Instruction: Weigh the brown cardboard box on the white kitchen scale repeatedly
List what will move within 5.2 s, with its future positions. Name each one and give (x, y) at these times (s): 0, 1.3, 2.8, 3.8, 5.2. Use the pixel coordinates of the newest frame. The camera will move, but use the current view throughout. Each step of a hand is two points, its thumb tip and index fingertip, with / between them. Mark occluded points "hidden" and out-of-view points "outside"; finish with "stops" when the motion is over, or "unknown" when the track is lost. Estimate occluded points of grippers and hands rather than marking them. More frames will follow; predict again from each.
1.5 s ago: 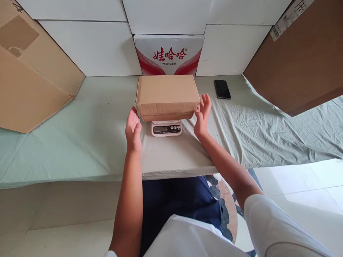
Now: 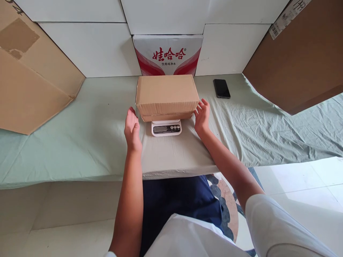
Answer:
left hand: (137, 124)/(131, 107) (130, 124)/(134, 107) (132, 90)/(134, 86) (136, 91)/(137, 88) (135, 125)/(140, 109)

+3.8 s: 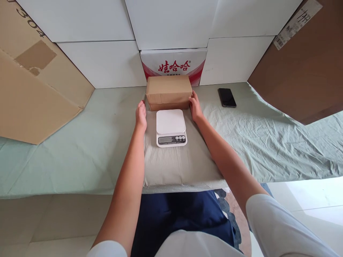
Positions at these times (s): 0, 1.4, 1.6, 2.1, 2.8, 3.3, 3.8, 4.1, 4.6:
small brown cardboard box: (169, 92) (172, 107) stops
left hand: (141, 102)/(142, 99) (140, 138)/(145, 120) (141, 137)/(146, 119) (142, 136)/(147, 119) (134, 133)/(135, 117) (132, 132)/(134, 117) (134, 132)/(136, 117) (134, 133)/(137, 117) (135, 130)/(138, 115)
right hand: (189, 98)/(189, 89) (194, 128)/(197, 107) (193, 126)/(196, 107) (192, 124)/(193, 108) (215, 114)/(217, 105) (209, 114)/(210, 107) (208, 114)/(207, 107) (208, 114)/(207, 107) (205, 114)/(205, 107)

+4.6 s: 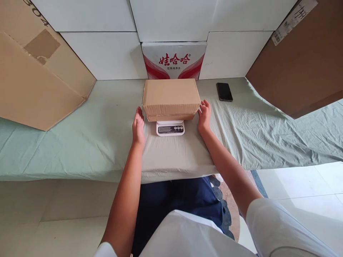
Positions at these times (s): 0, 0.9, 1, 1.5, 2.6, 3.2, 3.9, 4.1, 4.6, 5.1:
small brown cardboard box: (171, 99) (171, 99) (171, 99) (171, 99) (170, 83) (170, 85) (170, 85) (170, 85) (170, 85) (167, 77)
left hand: (137, 118)/(139, 106) (136, 119)/(138, 107) (136, 119)/(138, 107) (137, 120)/(139, 107) (150, 89)/(152, 91) (145, 94)/(145, 92) (147, 95)/(145, 91) (148, 95)/(146, 90) (151, 96)/(151, 89) (147, 98)/(146, 85)
right hand: (203, 106)/(203, 100) (204, 107)/(202, 103) (204, 107)/(203, 103) (203, 107)/(201, 103) (188, 87)/(188, 84) (191, 88)/(191, 83) (188, 91)/(188, 84) (188, 92)/(189, 84) (187, 91)/(188, 84) (181, 95)/(186, 77)

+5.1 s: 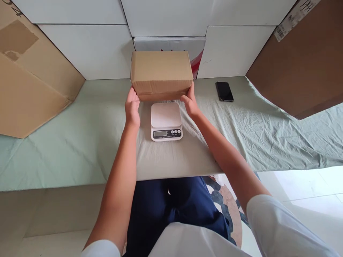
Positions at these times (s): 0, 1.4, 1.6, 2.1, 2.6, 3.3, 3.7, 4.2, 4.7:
small brown cardboard box: (162, 75) (166, 99) stops
left hand: (140, 99)/(138, 84) (143, 128)/(136, 109) (143, 128)/(136, 109) (143, 130)/(136, 109) (143, 129)/(136, 110) (142, 127)/(136, 109) (142, 128)/(137, 109) (142, 129)/(137, 109) (140, 128)/(135, 109)
right hand: (178, 95)/(183, 75) (186, 118)/(188, 101) (186, 118)/(189, 100) (186, 119)/(189, 100) (188, 118)/(192, 98) (192, 116)/(196, 95) (191, 116)/(194, 96) (191, 117)/(193, 97) (192, 116)/(196, 95)

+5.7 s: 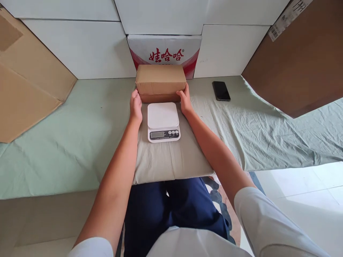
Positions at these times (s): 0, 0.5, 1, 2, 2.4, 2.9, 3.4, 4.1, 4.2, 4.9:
small brown cardboard box: (161, 83) (162, 85) (162, 85) (162, 84) (159, 77) (164, 101) stops
left hand: (138, 93)/(136, 86) (87, 98)/(89, 93) (106, 93)/(112, 87) (136, 91)/(142, 90) (127, 101)/(134, 92) (131, 133)/(134, 116) (132, 131)/(134, 115) (111, 131)/(118, 114) (114, 130)/(119, 114) (120, 131)/(122, 114)
right hand: (177, 89)/(180, 78) (211, 87)/(216, 83) (202, 87)/(205, 80) (175, 96)/(180, 82) (179, 98)/(185, 78) (183, 125)/(189, 102) (179, 126)/(187, 102) (199, 114)/(207, 97) (198, 114)/(206, 97) (199, 113)/(204, 98)

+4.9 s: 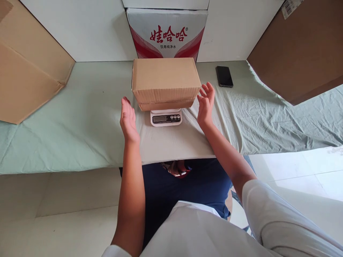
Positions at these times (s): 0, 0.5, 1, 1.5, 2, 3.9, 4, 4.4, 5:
small brown cardboard box: (166, 84) (166, 84) (166, 84) (166, 84) (166, 84) (163, 68) stops
left hand: (125, 112)/(125, 96) (125, 112)/(126, 95) (128, 113)/(129, 97) (128, 113)/(129, 97) (128, 112)/(130, 97) (139, 77)/(140, 74) (140, 76)/(140, 74) (108, 78)/(104, 68) (116, 76)/(116, 70)
right hand: (202, 96)/(207, 82) (201, 95)/(205, 81) (202, 95)/(203, 83) (202, 94)/(202, 85) (201, 94)/(201, 86) (182, 74)/(184, 65) (182, 74)/(182, 65) (202, 74)/(206, 71) (197, 74)/(200, 69)

